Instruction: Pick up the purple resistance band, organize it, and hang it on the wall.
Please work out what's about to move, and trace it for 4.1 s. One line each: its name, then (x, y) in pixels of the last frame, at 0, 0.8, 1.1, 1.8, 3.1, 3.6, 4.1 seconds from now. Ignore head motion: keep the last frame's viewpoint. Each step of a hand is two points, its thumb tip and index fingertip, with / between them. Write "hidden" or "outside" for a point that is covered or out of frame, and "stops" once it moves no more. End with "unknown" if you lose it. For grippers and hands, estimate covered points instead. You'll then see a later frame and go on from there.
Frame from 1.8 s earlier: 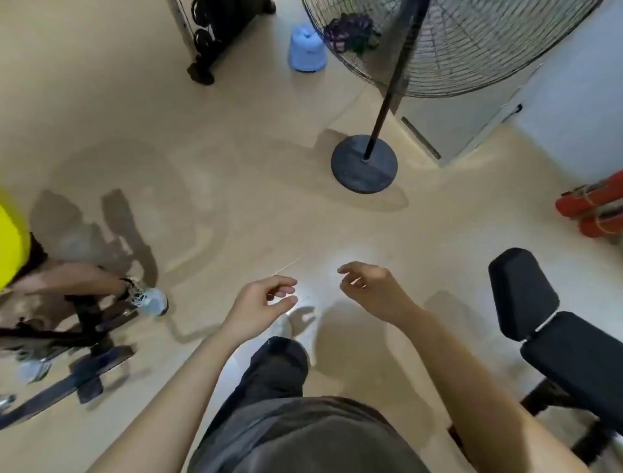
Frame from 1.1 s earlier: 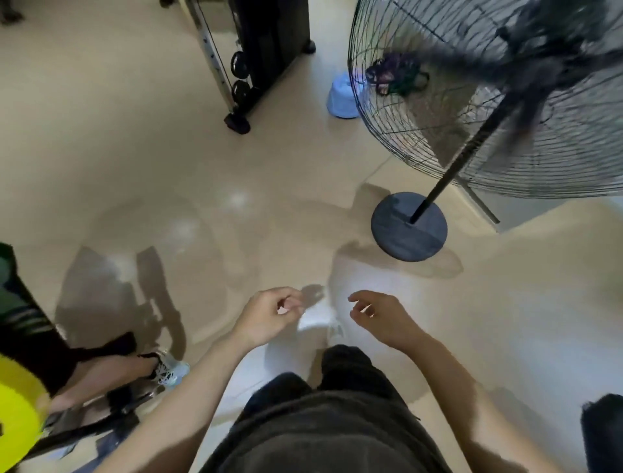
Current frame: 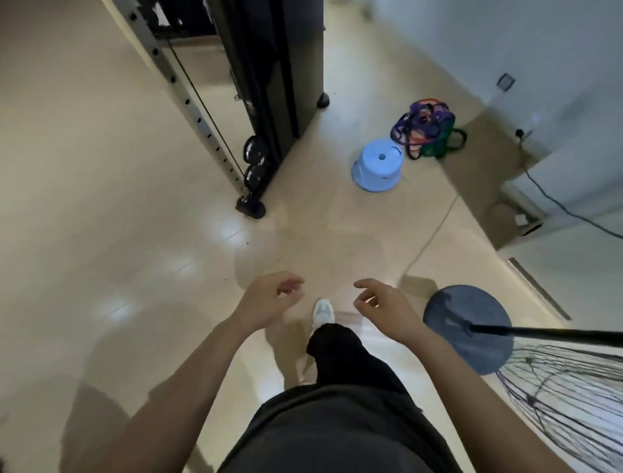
purple resistance band: (422, 124) (422, 124) (422, 124) (422, 124) (436, 121) (432, 97) (477, 61)
left hand: (300, 293)/(303, 284) (356, 105)/(362, 101) (414, 50)/(416, 55) (469, 1)/(470, 7) (428, 119)/(433, 115) (456, 75)/(456, 71) (496, 12)/(503, 6)
right hand: (357, 302)/(355, 287) (415, 107)/(414, 105) (453, 79)/(452, 78) (494, 19)/(491, 23) (441, 121)/(439, 121) (460, 86)/(464, 84) (488, 37)/(491, 34)

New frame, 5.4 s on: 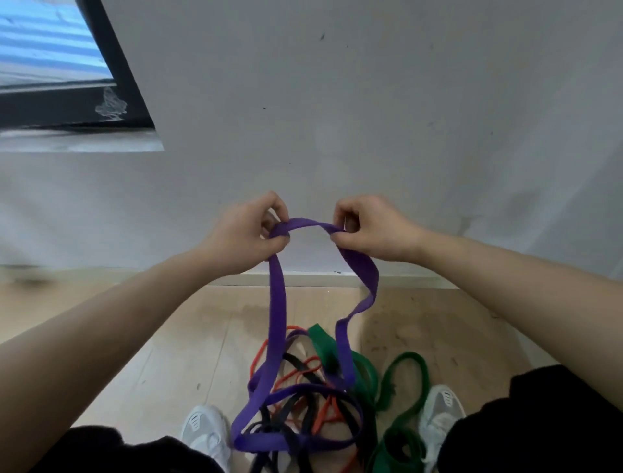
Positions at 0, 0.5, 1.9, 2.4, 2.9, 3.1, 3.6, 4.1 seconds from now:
purple resistance band: (277, 307) (327, 293) (344, 319) (336, 300) (343, 289) (351, 287) (337, 293) (313, 273)
left hand: (286, 239)/(284, 222) (335, 212)/(332, 197) (334, 265)/(331, 244) (320, 219)/(316, 214) (266, 218)/(265, 216) (282, 249)/(280, 238) (332, 227)/(326, 222) (291, 185)/(293, 186)
right hand: (335, 235)/(338, 231) (336, 247)/(339, 231) (330, 253)/(330, 221) (322, 299)/(322, 287) (349, 234)/(354, 220) (347, 210)/(349, 193) (330, 254)/(326, 228) (313, 281)/(307, 270)

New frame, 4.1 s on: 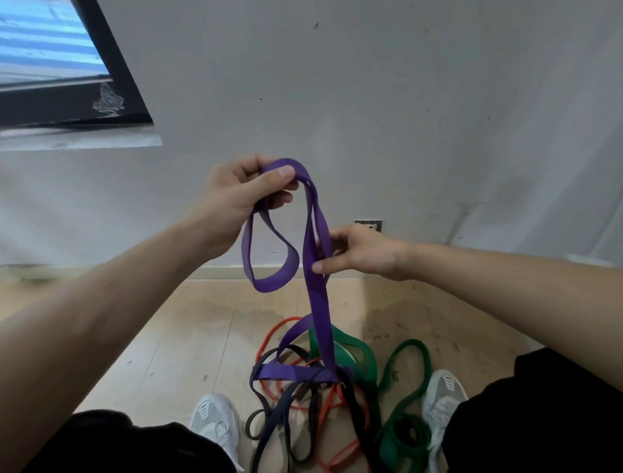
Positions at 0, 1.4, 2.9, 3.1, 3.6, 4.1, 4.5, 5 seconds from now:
purple resistance band: (314, 258) (334, 249) (302, 269) (324, 256) (344, 227) (325, 263) (318, 248) (304, 240)
left hand: (290, 173)/(293, 174) (328, 185)/(316, 183) (330, 201)/(317, 194) (323, 191)/(308, 186) (284, 199)/(275, 187) (327, 218)/(319, 213) (302, 194)/(290, 199) (285, 177)/(276, 187)
right hand: (315, 268)/(309, 258) (321, 258)/(325, 248) (322, 244)/(320, 230) (317, 272)/(319, 263) (346, 204)/(340, 182) (324, 237)/(315, 210) (308, 283)/(311, 273) (286, 261)/(295, 256)

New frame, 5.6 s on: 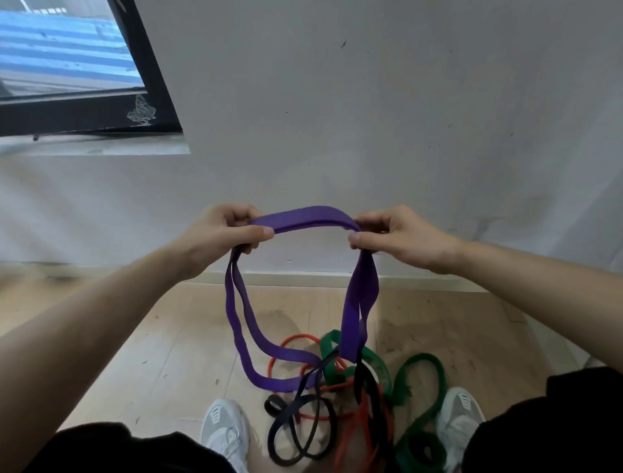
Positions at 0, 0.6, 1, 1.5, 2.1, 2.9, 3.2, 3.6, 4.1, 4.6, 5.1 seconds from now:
purple resistance band: (307, 217) (314, 275) (306, 301) (290, 295) (293, 342) (293, 335) (299, 316) (285, 316) (283, 323) (288, 324) (258, 340)
black resistance band: (321, 405) (321, 405) (321, 405) (343, 396) (355, 371) (415, 401) (411, 445) (387, 428) (404, 404) (422, 377) (438, 393)
left hand: (274, 234)/(271, 236) (329, 289)/(324, 276) (310, 256)/(298, 252) (289, 244)/(274, 246) (298, 323)/(282, 312) (290, 310)/(275, 299) (290, 290)/(284, 281) (272, 284)/(266, 275) (269, 301)/(259, 291) (281, 314)/(270, 301) (276, 308)/(264, 297)
right hand: (350, 237)/(343, 236) (318, 293)/(320, 243) (336, 338)/(352, 308) (322, 366)/(328, 360) (352, 341)/(356, 334) (442, 382)/(461, 382) (352, 368)/(355, 324) (334, 363)/(336, 356) (365, 345)/(368, 338) (400, 283)/(403, 279) (405, 313)/(406, 311)

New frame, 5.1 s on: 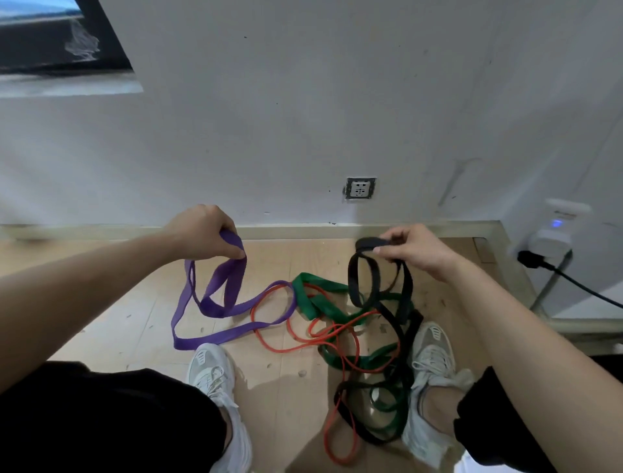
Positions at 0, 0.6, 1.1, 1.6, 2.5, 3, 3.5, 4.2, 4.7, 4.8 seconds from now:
purple resistance band: (230, 283) (274, 238) (218, 195) (249, 210) (203, 190) (206, 198) (242, 213) (276, 197) (298, 144) (299, 112)
black resistance band: (397, 317) (373, 329) stops
left hand: (246, 251)/(234, 242) (277, 226)/(274, 217) (263, 173)/(257, 158) (294, 177)/(292, 173) (221, 125)/(219, 131) (237, 161)/(236, 165) (286, 162)/(284, 160) (297, 204)/(289, 192) (282, 183)/(279, 175) (272, 142)/(271, 141)
right hand: (375, 252)/(376, 250) (305, 265)/(307, 221) (276, 180)/(277, 171) (303, 194)/(294, 171) (345, 182)/(337, 169) (369, 175)/(369, 167) (321, 193)/(316, 159) (315, 111)/(312, 105) (398, 100)/(400, 98) (401, 132)/(403, 127)

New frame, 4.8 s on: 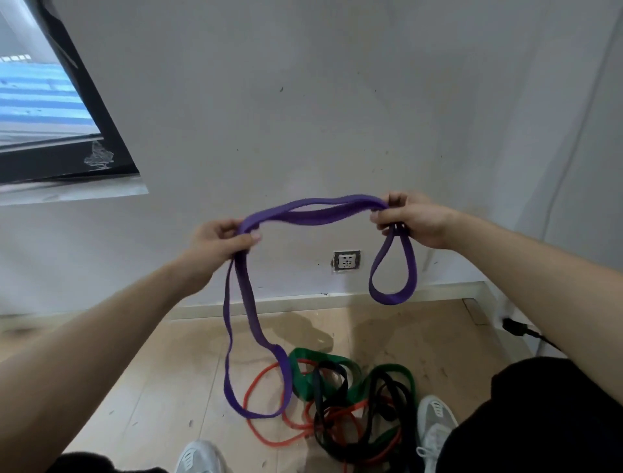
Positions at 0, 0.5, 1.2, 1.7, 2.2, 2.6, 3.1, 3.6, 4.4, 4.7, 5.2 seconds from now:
purple resistance band: (282, 213) (310, 187) (280, 209) (285, 263) (268, 264) (296, 281) (296, 275) (319, 276) (292, 250) (286, 234) (293, 250)
left hand: (259, 239)/(259, 236) (307, 189)/(310, 187) (285, 220)/(278, 197) (304, 204)/(301, 178) (284, 211)/(283, 192) (283, 194)/(280, 177) (241, 188)/(242, 174) (278, 286)/(284, 256) (269, 237)/(267, 235) (240, 245)/(240, 242) (288, 267)/(285, 254)
right hand: (371, 223)/(373, 218) (319, 242)/(314, 234) (317, 189)/(314, 183) (298, 221)/(293, 201) (293, 224)/(294, 211) (280, 261)/(277, 247) (290, 269)/(286, 258) (293, 272)/(287, 247) (288, 282)/(287, 270) (293, 259)/(295, 248) (289, 266)/(286, 234)

